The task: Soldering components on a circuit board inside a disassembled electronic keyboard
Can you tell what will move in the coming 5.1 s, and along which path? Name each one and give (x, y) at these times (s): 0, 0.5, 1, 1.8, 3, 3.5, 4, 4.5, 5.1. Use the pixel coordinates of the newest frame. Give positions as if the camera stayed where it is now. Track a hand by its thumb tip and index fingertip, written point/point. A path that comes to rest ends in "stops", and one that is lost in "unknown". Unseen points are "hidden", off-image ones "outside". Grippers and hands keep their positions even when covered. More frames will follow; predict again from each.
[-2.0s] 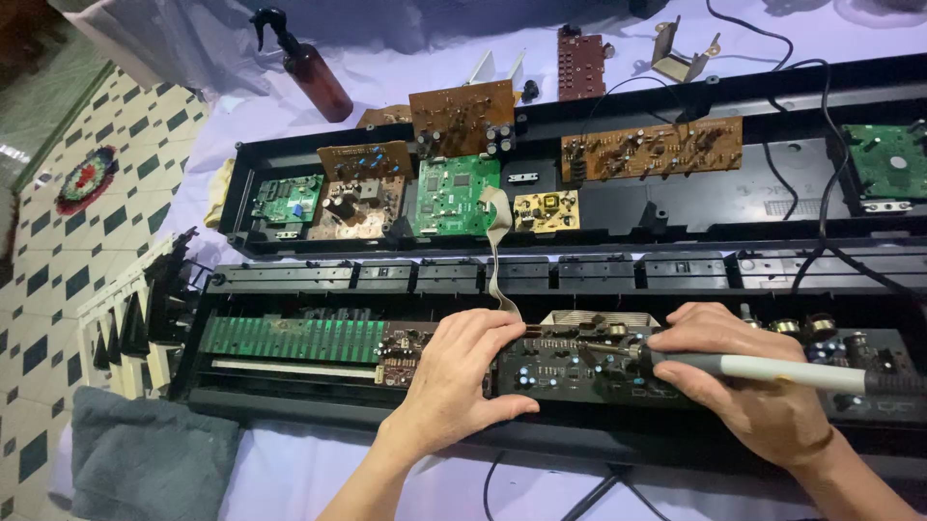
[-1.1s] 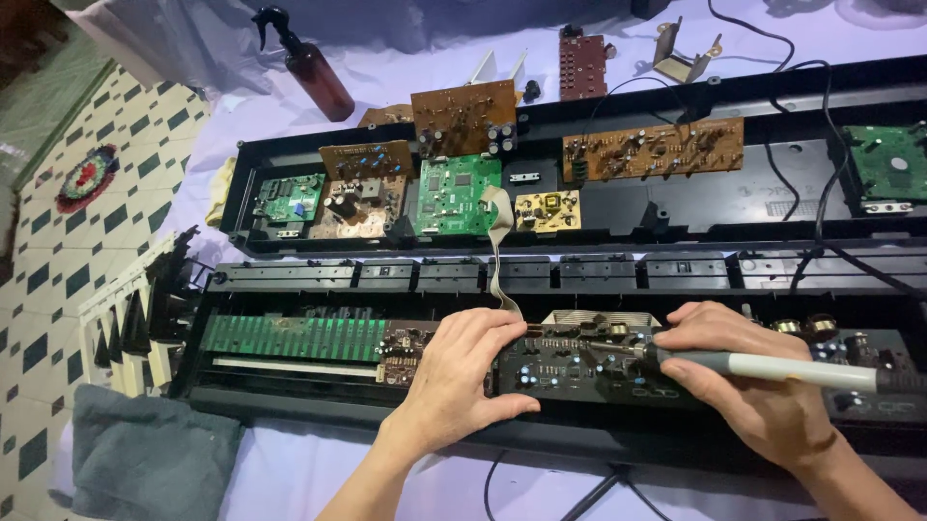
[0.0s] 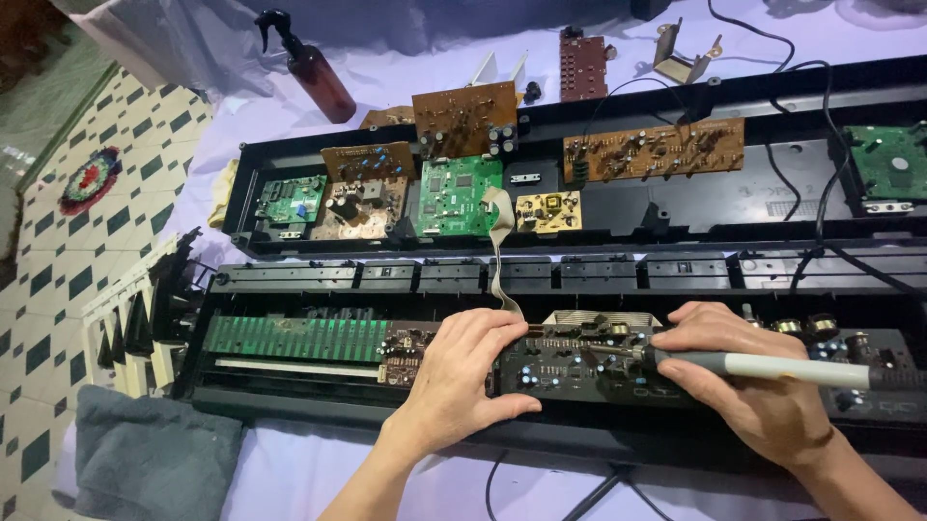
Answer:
white and gray soldering iron: (743, 365) (741, 364) (740, 365) (747, 365) (748, 365) (759, 363) (759, 363) (761, 385) (763, 390)
right hand: (666, 369)/(659, 343) (665, 367)/(660, 344) (663, 370)/(658, 344) (670, 364)/(664, 345) (669, 364)/(663, 345) (681, 358)/(673, 343) (680, 358)/(673, 345) (677, 363)/(676, 362) (681, 365)/(678, 359)

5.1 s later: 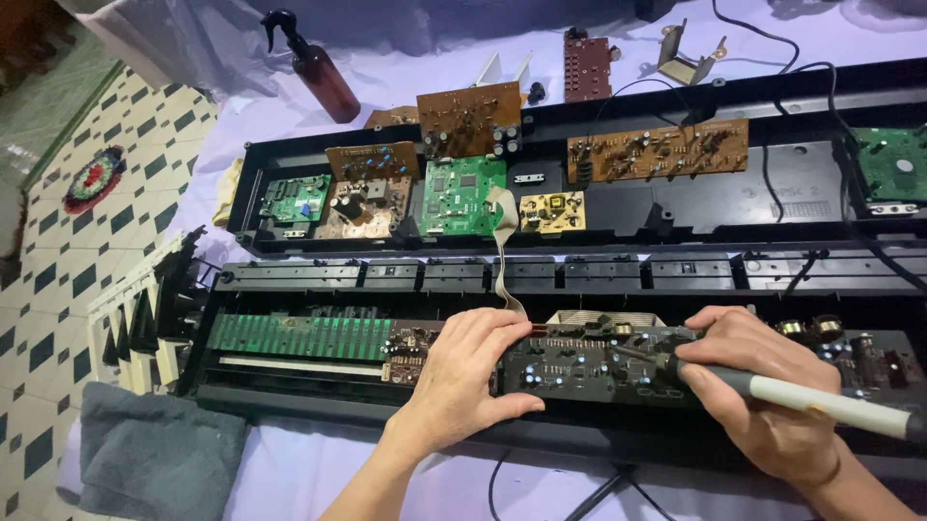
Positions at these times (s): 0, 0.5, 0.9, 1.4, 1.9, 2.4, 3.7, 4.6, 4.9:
white and gray soldering iron: (768, 389) (767, 396) (739, 376) (729, 377) (728, 375) (729, 375) (729, 374) (722, 376) (721, 373)
right hand: (685, 364)/(682, 359) (681, 366)/(680, 365) (666, 375)/(661, 351) (655, 375)/(650, 349) (657, 377)/(650, 348) (654, 377)/(650, 348) stops

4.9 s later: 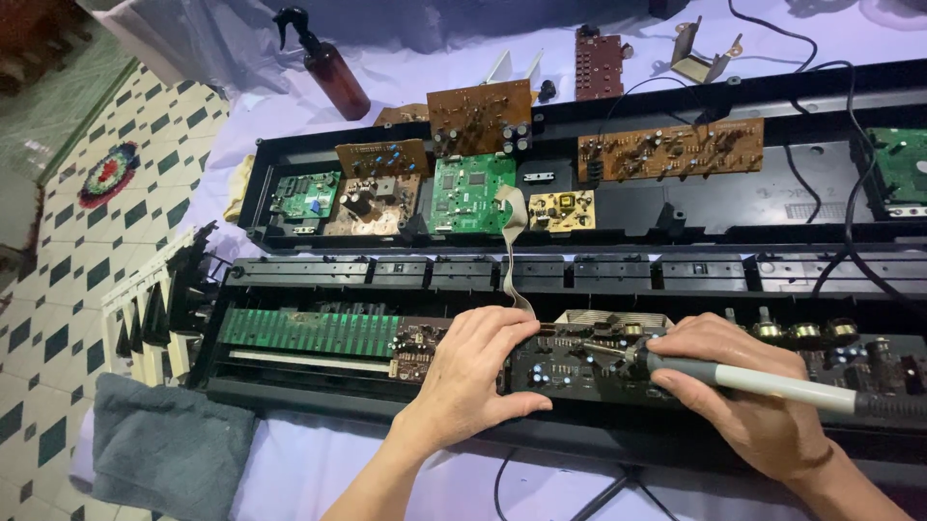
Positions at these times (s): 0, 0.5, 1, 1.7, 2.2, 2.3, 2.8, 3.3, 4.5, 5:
white and gray soldering iron: (733, 376) (728, 377) (728, 375) (715, 372) (710, 368) (710, 368) (710, 361) (718, 356) stops
right hand: (659, 377)/(655, 348) (653, 380)/(650, 347) (655, 380)/(649, 346) (641, 378)/(640, 346) (638, 378)/(635, 345) (638, 378)/(632, 344) (643, 371)/(634, 339) (648, 366)/(640, 337) stops

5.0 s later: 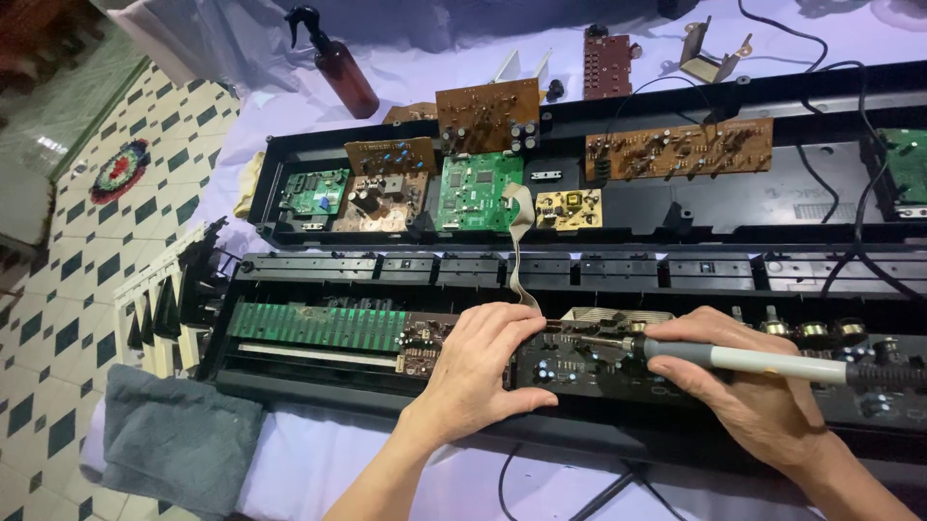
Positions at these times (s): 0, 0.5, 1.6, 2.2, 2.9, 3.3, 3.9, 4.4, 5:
white and gray soldering iron: (729, 357) (730, 361) (735, 355) (736, 357) (737, 359) (738, 359) (747, 357) stops
right hand: (658, 365)/(649, 334) (658, 366)/(650, 336) (665, 358)/(655, 334) (666, 359)/(656, 335) (666, 362)/(656, 337) (667, 361)/(658, 336) (674, 354)/(666, 337) stops

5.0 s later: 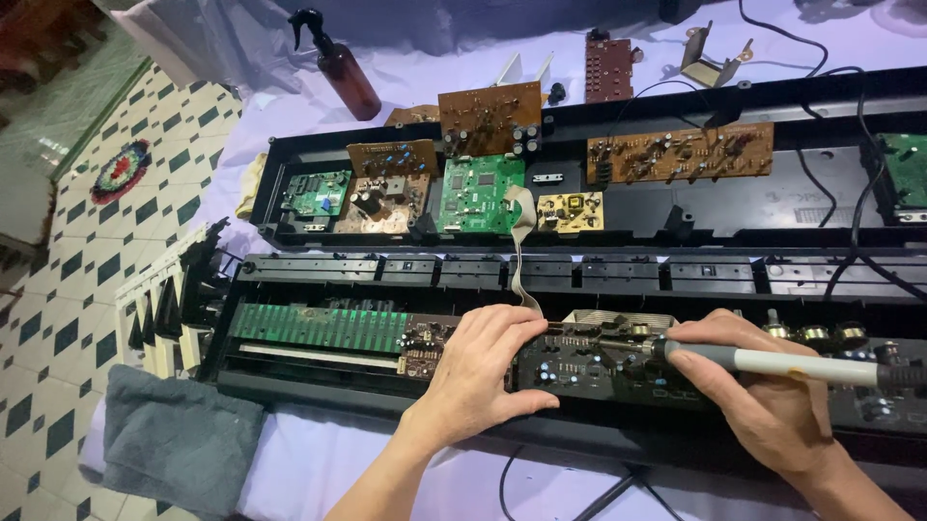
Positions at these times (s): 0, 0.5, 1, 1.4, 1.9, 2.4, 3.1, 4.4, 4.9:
white and gray soldering iron: (753, 360) (766, 369) (764, 368) (775, 374) stops
right hand: (679, 356)/(670, 340) (690, 357)/(683, 343) (687, 355)/(681, 342) (693, 359)/(689, 347) stops

